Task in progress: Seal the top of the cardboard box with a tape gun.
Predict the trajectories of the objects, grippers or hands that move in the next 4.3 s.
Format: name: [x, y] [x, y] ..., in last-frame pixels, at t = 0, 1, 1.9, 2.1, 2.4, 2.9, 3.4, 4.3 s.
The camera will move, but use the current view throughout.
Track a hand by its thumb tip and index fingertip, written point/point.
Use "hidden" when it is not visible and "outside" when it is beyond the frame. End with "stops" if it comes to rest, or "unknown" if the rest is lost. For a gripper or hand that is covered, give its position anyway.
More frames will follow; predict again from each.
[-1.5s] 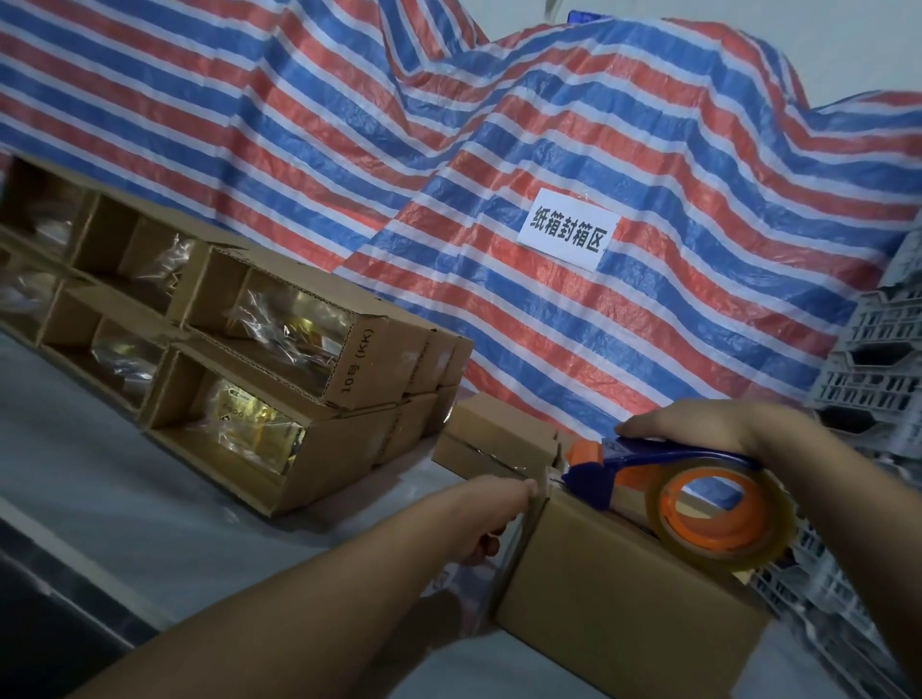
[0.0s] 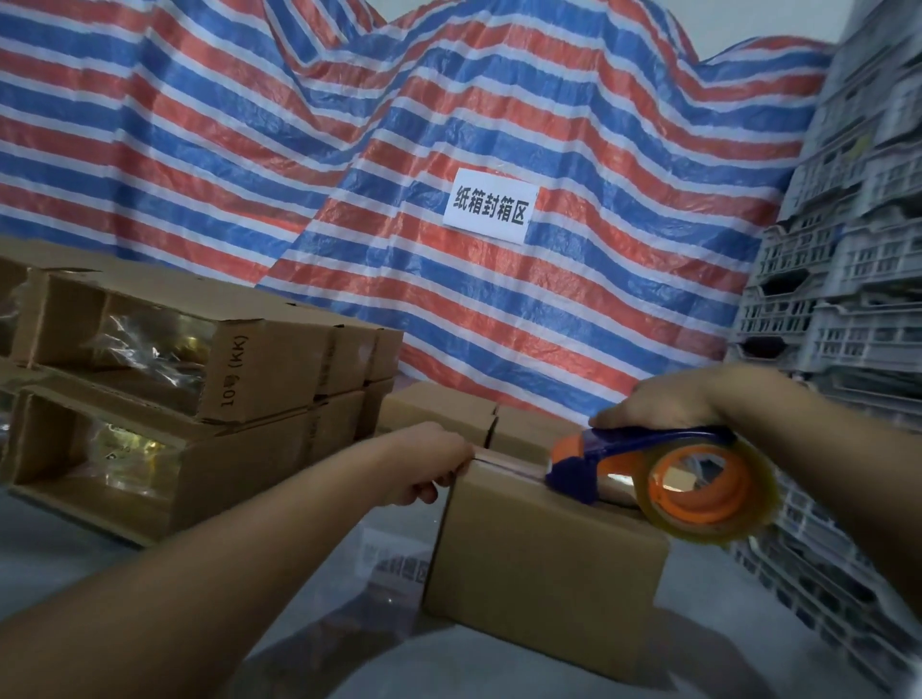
orange and blue tape gun: [666, 476] [729, 480] [813, 513] [818, 534] [786, 553] [753, 612] [808, 671] [808, 671]
left hand: [465, 454]/[462, 475] [586, 525]/[549, 470] [644, 568]/[601, 486] [645, 569]/[632, 467] [639, 571]/[636, 486] [641, 570]/[637, 488] [638, 568]/[637, 489] [612, 434]/[578, 378]
right hand: [589, 417]/[623, 444] [630, 430]/[676, 452] [716, 434]/[739, 473] [711, 467]/[748, 500] [708, 509]/[751, 503] [716, 546]/[788, 599] [739, 454]/[722, 518] [684, 465]/[636, 461]

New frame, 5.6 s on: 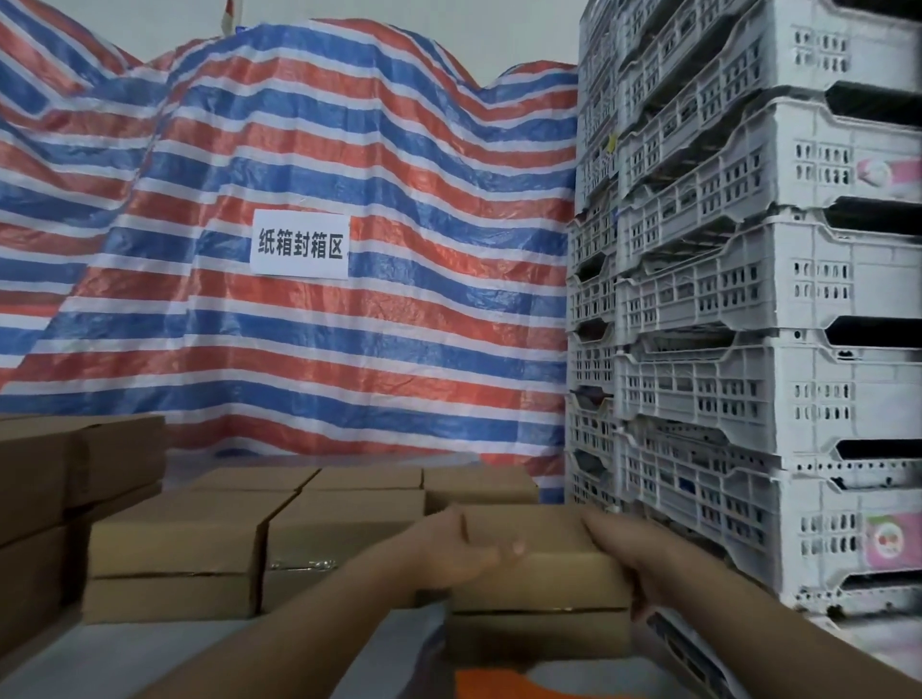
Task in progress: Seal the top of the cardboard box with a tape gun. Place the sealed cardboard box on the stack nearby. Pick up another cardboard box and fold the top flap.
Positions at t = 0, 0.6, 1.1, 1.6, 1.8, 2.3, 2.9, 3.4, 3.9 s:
small brown cardboard box: [539, 579] [496, 544] [501, 540] [476, 554] stops
small brown cardboard box: [29, 483] [29, 483] [29, 483] [29, 483] [29, 483] [29, 483] outside outside outside
left hand: [529, 540]/[498, 520] [485, 529]/[450, 502] [476, 533]/[444, 496] [362, 501]/[364, 499] [302, 474]/[286, 484] outside outside outside outside
right hand: [568, 512]/[572, 554] [522, 539]/[544, 496] [525, 534]/[552, 497] [468, 451]/[490, 480] [354, 428]/[377, 497] outside outside outside outside

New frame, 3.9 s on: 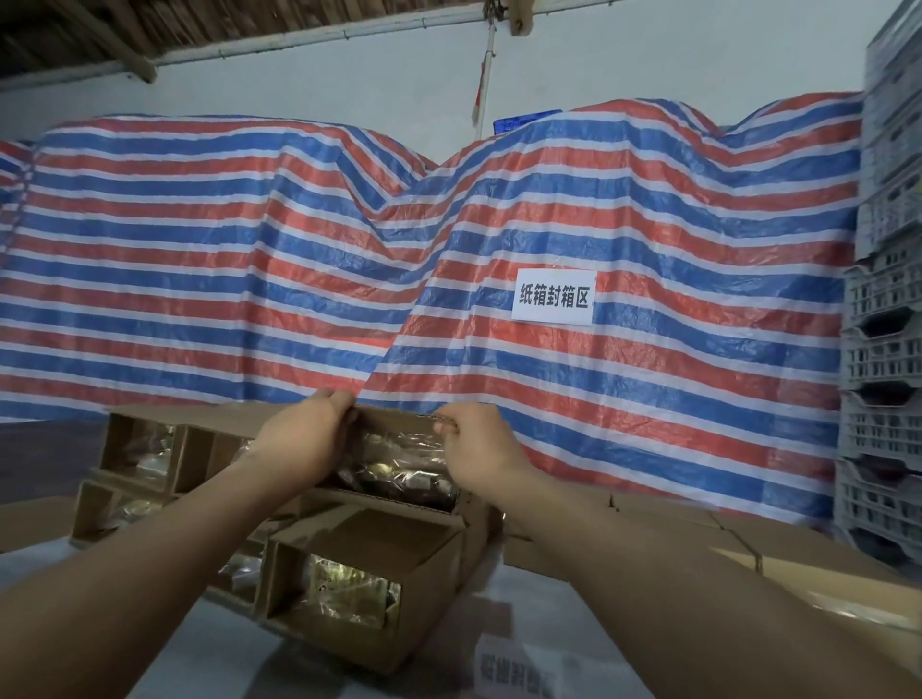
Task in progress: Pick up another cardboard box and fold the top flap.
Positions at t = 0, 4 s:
small brown cardboard box: [401, 458] [707, 658]
left hand: [353, 404]/[353, 408] [637, 538]/[675, 575]
right hand: [444, 422]/[429, 434] [804, 548]/[769, 554]

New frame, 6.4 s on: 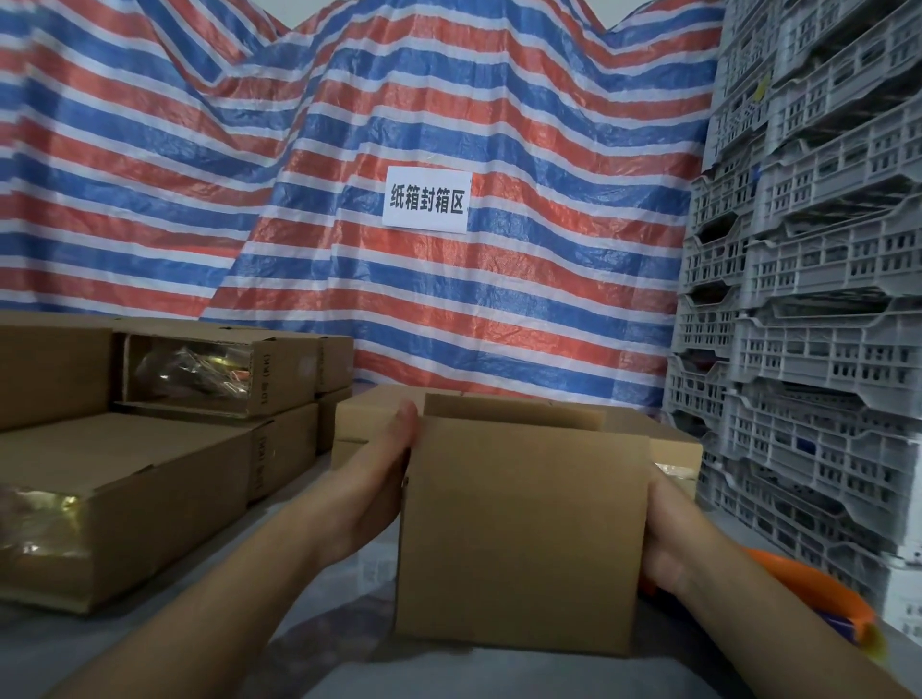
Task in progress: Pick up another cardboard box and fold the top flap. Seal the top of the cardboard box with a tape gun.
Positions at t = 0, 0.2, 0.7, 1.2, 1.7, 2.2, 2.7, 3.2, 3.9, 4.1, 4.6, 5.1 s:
orange and blue tape gun: [800, 594] [800, 594] [800, 594] [800, 594] [800, 594] [800, 594] [735, 602] [738, 500] [575, 380] [569, 383] [560, 385] [549, 389]
small brown cardboard box: [523, 526] [520, 524] [517, 537] [517, 547] [514, 548] [513, 552] [513, 558] [514, 551] [518, 551] stops
left hand: [410, 396]/[462, 415] [434, 420]/[457, 425] [444, 448]/[454, 446] [444, 446]/[445, 397] [449, 440]/[458, 435] [583, 512]/[570, 444] [582, 489]/[561, 444] [545, 416]/[545, 456] [454, 357]/[504, 411] [435, 345]/[489, 399] [470, 359]/[479, 373] [466, 408]/[468, 394]
right hand: [590, 457]/[573, 472] [589, 453]/[572, 466] [599, 416]/[551, 436] [585, 455]/[564, 420] [582, 460]/[559, 451] [580, 455]/[560, 453] [668, 538]/[716, 537] [708, 438]/[756, 520] [554, 315]/[551, 361] [543, 313]/[541, 359] [525, 316]/[530, 361] [510, 323]/[519, 363]

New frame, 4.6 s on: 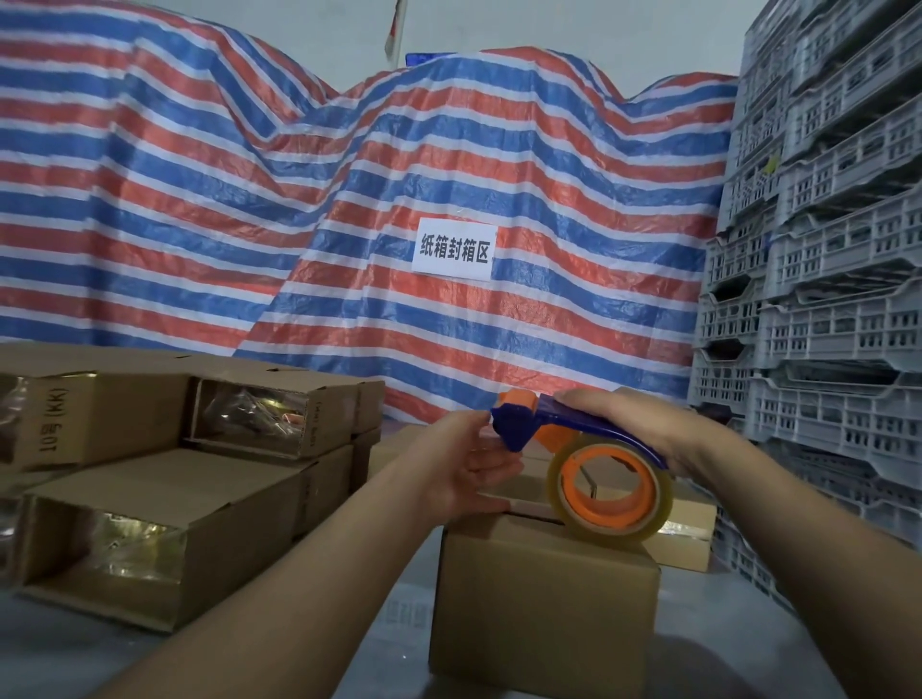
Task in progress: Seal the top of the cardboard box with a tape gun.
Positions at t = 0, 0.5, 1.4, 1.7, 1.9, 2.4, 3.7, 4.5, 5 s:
orange and blue tape gun: [588, 461] [579, 464] [577, 478] [567, 478] [562, 479] [554, 481] [584, 481] [701, 514] [737, 521]
left hand: [505, 425]/[512, 435] [500, 467]/[501, 453] [436, 455]/[439, 464] [414, 474]/[429, 487] [413, 489]/[429, 503] [431, 491]/[434, 526] [459, 494]/[452, 519] [571, 504]/[562, 522] [572, 523]/[565, 497]
right hand: [554, 389]/[557, 427] [541, 394]/[547, 428] [523, 416]/[532, 441] [518, 411]/[543, 449] [511, 414]/[539, 449] [503, 421]/[523, 448] [533, 425]/[573, 452] [613, 457]/[654, 485] [648, 468]/[670, 479]

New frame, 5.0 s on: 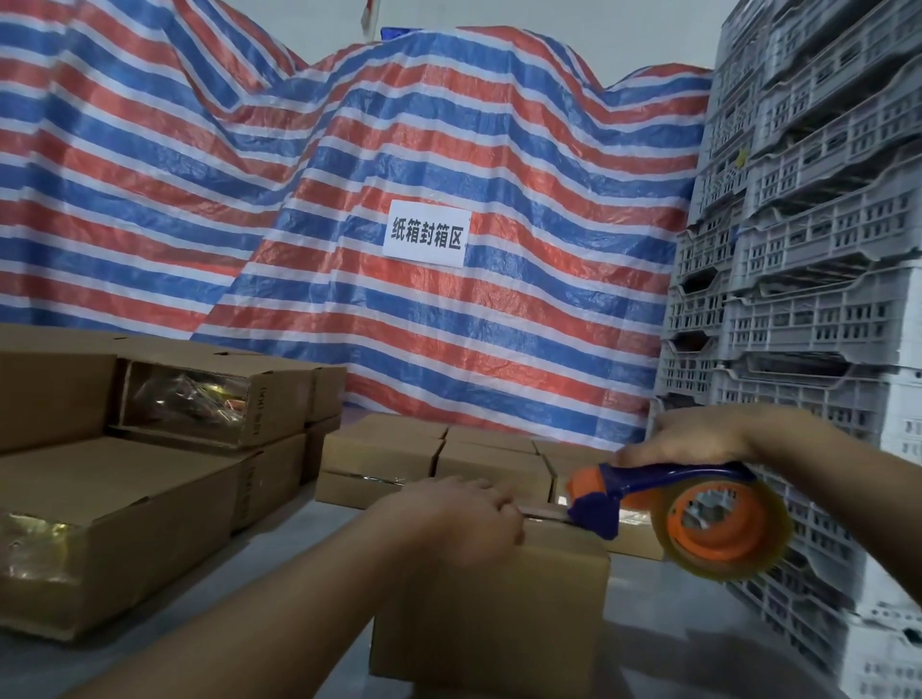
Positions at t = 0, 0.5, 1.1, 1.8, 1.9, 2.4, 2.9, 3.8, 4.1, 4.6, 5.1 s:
orange and blue tape gun: [684, 513] [685, 536] [751, 561] [705, 585] [692, 581] [739, 665] stops
small brown cardboard box: [493, 598] [489, 590] [475, 594] [476, 590] [477, 593] [477, 589] [479, 590] [470, 590] [469, 586] [412, 553] [386, 563]
left hand: [523, 514]/[520, 487] [553, 501]/[547, 514] [594, 517]/[546, 516] [580, 512]/[553, 507] [583, 516]/[540, 513] [598, 509]/[546, 500] [545, 488]/[541, 499] [399, 481]/[390, 445] [403, 501]/[418, 490] [345, 475]/[361, 501] [309, 469]/[330, 497]
right hand: [603, 457]/[627, 468] [609, 468]/[632, 497] [650, 505]/[704, 539] [649, 535]/[688, 527] [649, 536]/[709, 554] [643, 497]/[678, 538] [593, 448]/[561, 451] [523, 550]/[534, 464] [537, 525]/[544, 475] [501, 462]/[462, 507] [457, 502]/[445, 521]

